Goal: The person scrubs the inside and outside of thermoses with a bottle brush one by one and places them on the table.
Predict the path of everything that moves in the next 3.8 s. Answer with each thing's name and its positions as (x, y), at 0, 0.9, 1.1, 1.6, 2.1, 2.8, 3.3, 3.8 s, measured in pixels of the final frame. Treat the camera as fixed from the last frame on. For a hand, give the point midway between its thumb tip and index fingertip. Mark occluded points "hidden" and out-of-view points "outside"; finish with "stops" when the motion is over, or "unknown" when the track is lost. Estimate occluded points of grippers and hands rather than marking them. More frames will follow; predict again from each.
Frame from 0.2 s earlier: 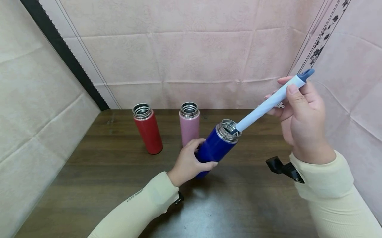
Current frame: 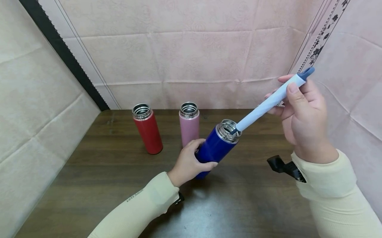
sponge bottle brush with light blue handle: (260, 110) (282, 100) (291, 96) (279, 102) (263, 107) (242, 115) (248, 115) (270, 108)
right hand: (283, 82) (325, 58) (337, 52) (316, 67) unknown

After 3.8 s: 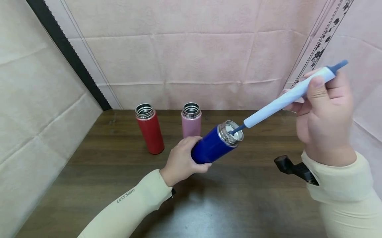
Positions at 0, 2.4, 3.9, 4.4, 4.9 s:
blue thermos: (212, 145) (197, 145) (200, 141) (196, 139) (196, 140)
sponge bottle brush with light blue handle: (272, 108) (303, 99) (293, 99) (297, 105) (288, 108)
left hand: (206, 152) (191, 151) (195, 148) stops
right hand: (311, 76) (359, 70) (351, 75) (362, 75) (347, 75)

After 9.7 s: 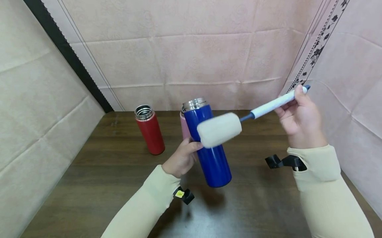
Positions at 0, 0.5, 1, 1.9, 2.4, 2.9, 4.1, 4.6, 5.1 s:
blue thermos: (207, 145) (200, 134) (208, 144) (203, 144) (190, 131) (201, 145) (190, 133) (201, 147) (199, 147)
sponge bottle brush with light blue handle: hidden (259, 141) (269, 104) (255, 114) (253, 137) hidden (250, 139) (251, 120) (252, 103)
left hand: (205, 134) (196, 124) (202, 131) (200, 132) (184, 121) (195, 130) (185, 124) (194, 133) (194, 131)

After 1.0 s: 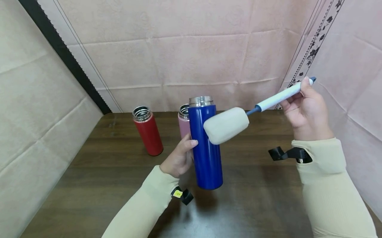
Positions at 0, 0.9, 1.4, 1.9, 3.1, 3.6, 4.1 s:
blue thermos: (205, 144) (201, 145) (187, 132) (198, 145) (188, 134) (198, 147) (197, 148)
sponge bottle brush with light blue handle: (266, 104) (253, 114) (250, 137) hidden (248, 139) (248, 121) (249, 103)
left hand: (200, 131) (198, 132) (182, 122) (193, 131) (183, 125) (192, 134) (192, 132)
right hand: (304, 81) (284, 89) (275, 102) unknown

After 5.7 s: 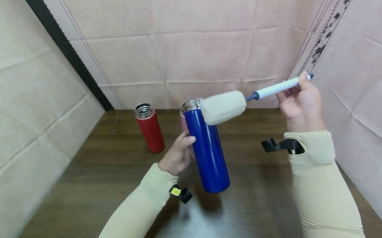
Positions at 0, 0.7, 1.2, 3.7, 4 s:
blue thermos: (207, 146) (201, 144) (191, 133) (197, 140) (203, 145)
sponge bottle brush with light blue handle: hidden hidden (256, 134) (261, 117) (257, 97)
left hand: (198, 130) (194, 126) (182, 116) (191, 125) (196, 128)

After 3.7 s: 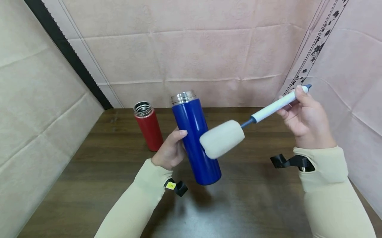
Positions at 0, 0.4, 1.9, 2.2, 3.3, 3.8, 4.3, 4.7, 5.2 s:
blue thermos: (196, 138) (202, 144) (199, 143) (202, 146) (180, 121) (178, 120) (178, 118) (180, 120) (182, 122)
sponge bottle brush with light blue handle: (260, 115) (256, 95) (255, 111) (254, 98) hidden hidden hidden (258, 136) (264, 135)
left hand: (190, 124) (195, 126) (192, 126) (196, 128) (169, 106) (164, 105) (165, 104) (167, 107) (170, 111)
right hand: (297, 88) (296, 78) (288, 84) (293, 77) unknown

